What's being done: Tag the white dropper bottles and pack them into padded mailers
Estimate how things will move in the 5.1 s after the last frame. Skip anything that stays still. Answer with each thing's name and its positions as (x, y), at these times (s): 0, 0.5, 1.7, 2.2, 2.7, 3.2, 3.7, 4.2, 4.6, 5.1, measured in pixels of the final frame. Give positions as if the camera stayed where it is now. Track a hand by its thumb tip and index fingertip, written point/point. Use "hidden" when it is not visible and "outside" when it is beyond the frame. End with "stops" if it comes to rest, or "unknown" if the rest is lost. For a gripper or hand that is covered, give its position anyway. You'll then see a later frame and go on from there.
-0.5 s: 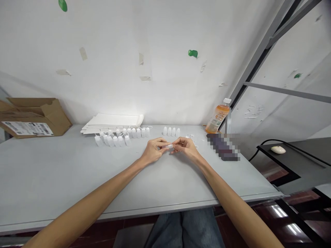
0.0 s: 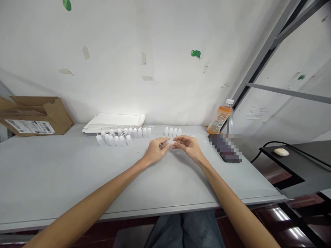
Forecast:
white cap with thin tether: hidden hidden hidden hidden hidden hidden hidden (190, 140) (180, 140) (173, 144)
left hand: (172, 144)/(173, 140) (172, 145)/(173, 143) (172, 143)/(174, 139) (171, 145)/(174, 143) (172, 148)/(175, 146) (170, 145)/(171, 143) (168, 141)/(168, 137) (168, 143)/(168, 140) (171, 146)/(170, 145) (173, 149)/(165, 151)
right hand: (175, 143)/(174, 141) (175, 144)/(172, 144) (175, 144)/(175, 142) (174, 146)/(172, 145) (174, 146)/(174, 147) (178, 141)/(175, 142) (197, 136)/(196, 136) (194, 138)/(192, 139) (182, 137)/(182, 139) (176, 141)/(174, 142)

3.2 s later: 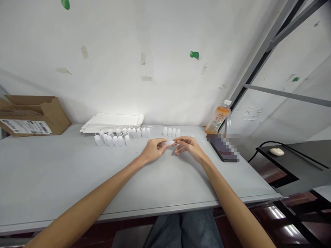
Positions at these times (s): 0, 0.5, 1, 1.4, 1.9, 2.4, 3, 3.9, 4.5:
white cap with thin tether: hidden hidden (189, 140) (178, 140) (172, 144) (167, 146) stops
left hand: (169, 145)/(170, 143) (167, 141)/(167, 137) (167, 143)/(167, 140) (170, 146)/(169, 145) (172, 149)/(163, 151) (166, 150)/(162, 152) stops
right hand: (177, 141)/(174, 142) (196, 136)/(194, 136) (192, 138)/(191, 139) (181, 137)/(180, 139) (175, 141)/(173, 142) (170, 146)/(169, 146) (169, 148)/(167, 147) stops

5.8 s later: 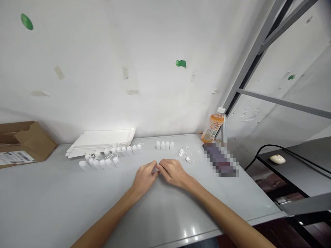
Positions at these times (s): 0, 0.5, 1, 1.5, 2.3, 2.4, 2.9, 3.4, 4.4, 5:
small white dropper bottle: (155, 169) (161, 163) (164, 164) (163, 163) (162, 163) (161, 162) (163, 161) (160, 162) (152, 158) (159, 161)
white cap with thin tether: (157, 169) (163, 162) (165, 163) (165, 163) (163, 162) (162, 160) (164, 159) (161, 160) (153, 156) (162, 159)
left hand: (155, 169)/(153, 171) (157, 165)/(158, 166) (160, 165)/(162, 168) (158, 165)/(161, 165) (159, 165)/(160, 163) (159, 163)/(160, 163) (160, 164)/(163, 161) (158, 163)/(160, 161) (157, 157)/(153, 162) (164, 159)/(161, 160)
right hand: (159, 166)/(163, 173) (165, 163)/(164, 164) (167, 162)/(170, 170) (166, 163)/(163, 162) (165, 162)/(165, 167) (164, 162)/(164, 166) (165, 158)/(168, 167) (163, 161)/(163, 164) (163, 161)/(162, 162) (166, 160)/(164, 158)

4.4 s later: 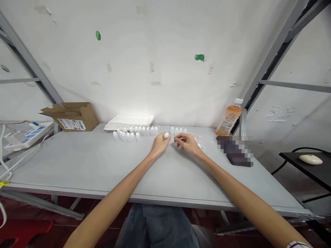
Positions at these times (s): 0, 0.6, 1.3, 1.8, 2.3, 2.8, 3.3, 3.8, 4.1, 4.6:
small white dropper bottle: (165, 136) (172, 139) (173, 139) (173, 139) (173, 139) (173, 140) (173, 142) (173, 140) (173, 139) (175, 136)
white cap with thin tether: (167, 135) (175, 138) (175, 138) (176, 138) (176, 138) (175, 139) (175, 141) (176, 139) (176, 139) (178, 134)
left hand: (171, 136)/(166, 141) (176, 138)/(174, 141) (175, 139)/(173, 142) (175, 139)/(174, 142) (175, 139)/(174, 142) (175, 140)/(174, 143) (175, 143)/(174, 145) (176, 140)/(174, 141) (177, 140)/(175, 143) (175, 138)/(177, 135)
right hand: (175, 138)/(174, 141) (178, 136)/(176, 137) (178, 136)/(177, 137) (178, 137)/(177, 137) (178, 136)/(176, 137) (178, 137)/(176, 138) (178, 142)/(176, 143) (179, 139)/(177, 139) (178, 138)/(178, 140) (182, 132)/(181, 135)

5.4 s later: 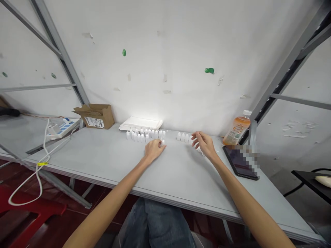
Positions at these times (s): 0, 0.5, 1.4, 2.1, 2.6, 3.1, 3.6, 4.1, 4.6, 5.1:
small white dropper bottle: (162, 143) (156, 140) (151, 139) stops
small white dropper bottle: (187, 138) (187, 138) (187, 138) (193, 138) (184, 140) (181, 144) (184, 147) stops
white cap with thin tether: (163, 141) (157, 138) (151, 136) stops
small dropper tip: hidden hidden hidden hidden hidden (207, 145) (195, 142) (189, 146) (186, 146) (185, 147)
left hand: (165, 145)/(162, 147) (158, 143)/(153, 149) (155, 144)/(150, 149) (185, 149)/(180, 154) (183, 145)/(182, 143) (182, 146)/(182, 141) (185, 149)/(186, 145) (185, 150)/(187, 147) stops
right hand: (196, 132)/(192, 136) (198, 131)/(193, 139) (203, 131)/(201, 136) (192, 139)/(191, 137) (188, 136)/(186, 140) (208, 144)/(207, 145) (196, 142)/(195, 144) (190, 147)/(189, 148) (188, 146)/(185, 148) (186, 148)/(183, 148)

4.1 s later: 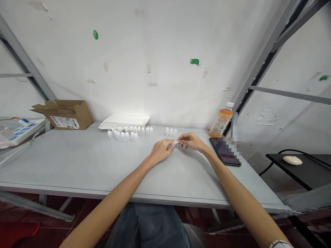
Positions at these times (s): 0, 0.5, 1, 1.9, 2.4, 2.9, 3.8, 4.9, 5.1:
right hand: (179, 142)/(177, 143) (176, 141)/(173, 143) (174, 143)/(171, 144) (173, 143)/(172, 142) (171, 142)/(171, 143) (174, 141)/(174, 140) stops

